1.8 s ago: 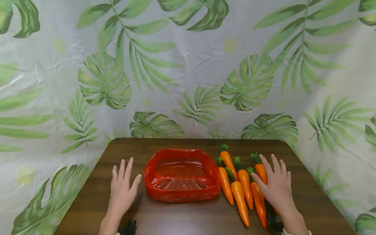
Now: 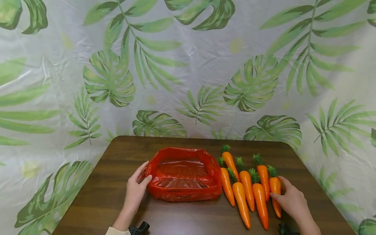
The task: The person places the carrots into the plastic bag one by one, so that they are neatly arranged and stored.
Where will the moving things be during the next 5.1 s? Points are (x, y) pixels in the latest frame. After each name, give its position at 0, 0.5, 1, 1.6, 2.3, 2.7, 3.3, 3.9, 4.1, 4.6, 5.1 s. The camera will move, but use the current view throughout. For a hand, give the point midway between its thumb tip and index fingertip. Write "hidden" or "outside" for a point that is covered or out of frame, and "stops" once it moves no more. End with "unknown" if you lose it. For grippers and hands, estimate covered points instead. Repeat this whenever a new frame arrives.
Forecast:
orange carrot with green top: (276, 195) (276, 193) (277, 189) (276, 187) (268, 183) (262, 177) (251, 171) (237, 164) (231, 162) (213, 158) (200, 159)
right hand: (275, 183) (277, 180) (279, 177) (279, 176) (269, 172) (262, 166) (252, 161) (237, 156) (232, 154) (214, 151) (201, 155)

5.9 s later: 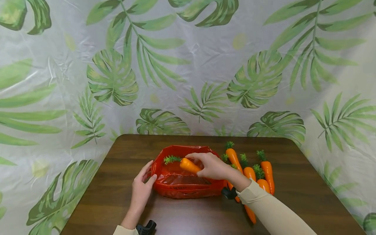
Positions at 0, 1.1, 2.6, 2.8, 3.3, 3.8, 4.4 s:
orange carrot with green top: (194, 168) (190, 184) stops
right hand: (194, 165) (191, 181) (197, 165) (200, 162) (217, 157) (239, 156) (260, 159)

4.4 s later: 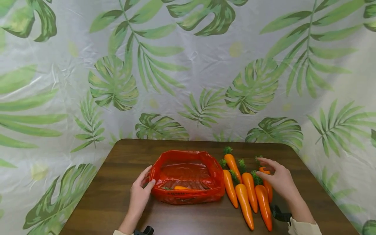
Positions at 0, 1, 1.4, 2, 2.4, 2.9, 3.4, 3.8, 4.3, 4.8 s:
orange carrot with green top: (267, 183) (267, 182) (268, 182) (269, 183) (269, 180) (267, 174) (263, 168) (255, 164) (244, 160) (229, 157)
right hand: (258, 164) (266, 174) (266, 174) (269, 175) (267, 172) (266, 166) (263, 161) (255, 157) (243, 154) (229, 153)

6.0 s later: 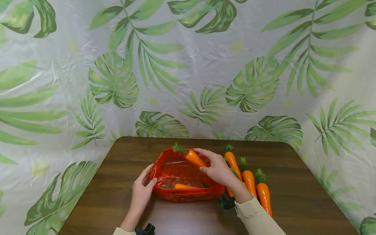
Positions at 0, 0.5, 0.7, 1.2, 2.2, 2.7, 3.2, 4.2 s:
orange carrot with green top: (199, 162) (193, 167) (192, 171) (190, 180) stops
right hand: (199, 158) (194, 164) (192, 168) (190, 177) (192, 176) (198, 166) (211, 162) (244, 168)

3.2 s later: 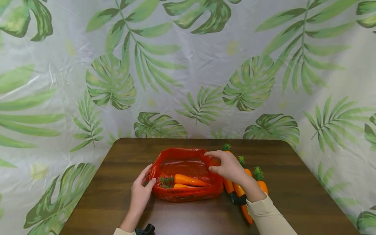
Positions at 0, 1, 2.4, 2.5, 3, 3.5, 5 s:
orange carrot with green top: (263, 200) (263, 200) (263, 200) (263, 200) (261, 200) (262, 196) (255, 181)
right hand: (209, 161) (241, 166) (258, 179) (258, 180) (256, 184) (256, 179) (251, 165)

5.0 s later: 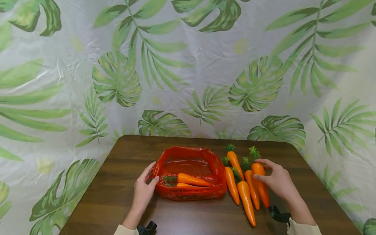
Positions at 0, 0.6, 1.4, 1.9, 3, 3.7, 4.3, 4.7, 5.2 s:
orange carrot with green top: (261, 183) (252, 175) (238, 165) (228, 161) (202, 154) (194, 165) (193, 170) stops
right hand: (255, 167) (248, 161) (232, 153) (220, 150) (194, 152) (188, 165) (185, 169) stops

